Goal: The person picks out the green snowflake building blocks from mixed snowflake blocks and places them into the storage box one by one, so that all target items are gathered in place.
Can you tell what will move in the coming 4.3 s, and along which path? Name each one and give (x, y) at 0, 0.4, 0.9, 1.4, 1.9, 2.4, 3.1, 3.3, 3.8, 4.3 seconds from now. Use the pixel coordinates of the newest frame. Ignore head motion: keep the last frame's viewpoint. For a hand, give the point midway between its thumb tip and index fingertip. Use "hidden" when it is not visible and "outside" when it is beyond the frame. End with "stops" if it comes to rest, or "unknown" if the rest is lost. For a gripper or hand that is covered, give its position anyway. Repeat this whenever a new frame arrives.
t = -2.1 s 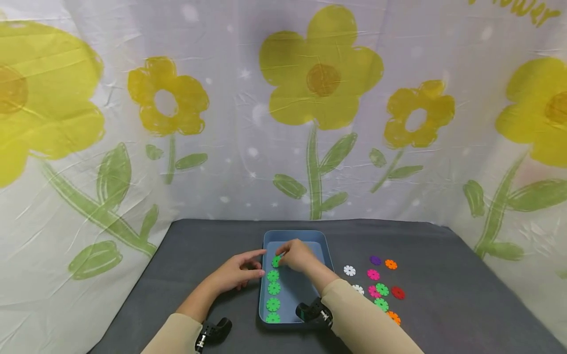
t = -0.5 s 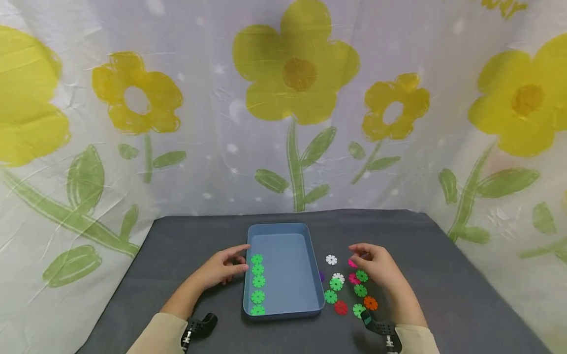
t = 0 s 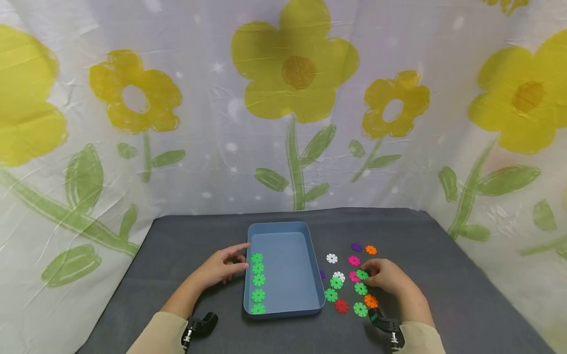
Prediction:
green snowflake block: (362, 273) (362, 266) (336, 256) (305, 265) (281, 297) (277, 308) stops
right hand: (354, 274) (353, 268) (330, 257) (299, 267) (277, 295) (277, 304) (285, 280) (296, 272) (320, 268) (331, 285)

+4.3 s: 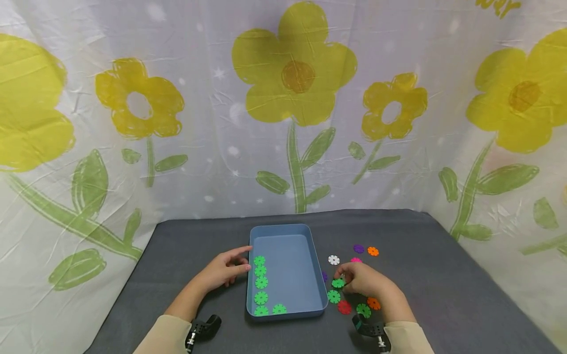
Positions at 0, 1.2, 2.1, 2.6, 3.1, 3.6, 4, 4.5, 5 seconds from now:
green snowflake block: (338, 283) (334, 267) (292, 266) (277, 287) (277, 294) stops
right hand: (333, 285) (330, 269) (289, 266) (275, 285) (274, 292) (276, 286) (285, 269) (308, 258) (333, 256)

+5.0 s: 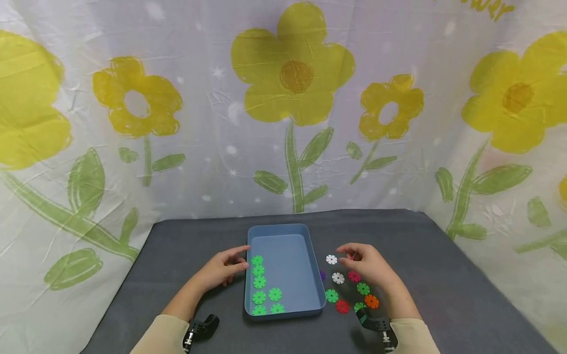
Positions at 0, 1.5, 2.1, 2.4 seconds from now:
green snowflake block: (362, 288) (356, 283) (352, 268) (336, 259)
right hand: (330, 256) (351, 283) (345, 272) (328, 263)

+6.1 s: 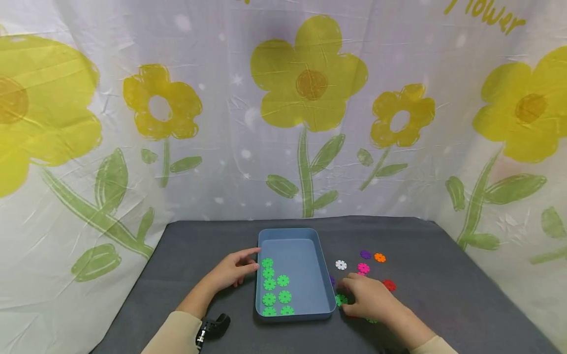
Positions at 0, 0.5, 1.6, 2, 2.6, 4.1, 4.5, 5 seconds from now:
green snowflake block: (341, 300) (341, 298) (326, 254) (307, 250) (285, 260) (281, 270) stops
right hand: (333, 297) (334, 298) (319, 256) (300, 252) (278, 260) (310, 265) (348, 290) (361, 313)

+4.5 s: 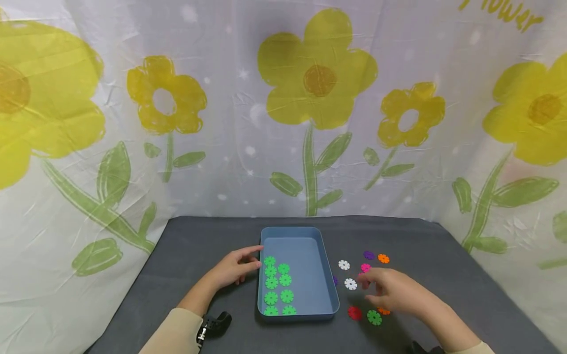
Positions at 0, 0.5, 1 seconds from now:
right hand: (352, 291) (365, 315) (363, 312)

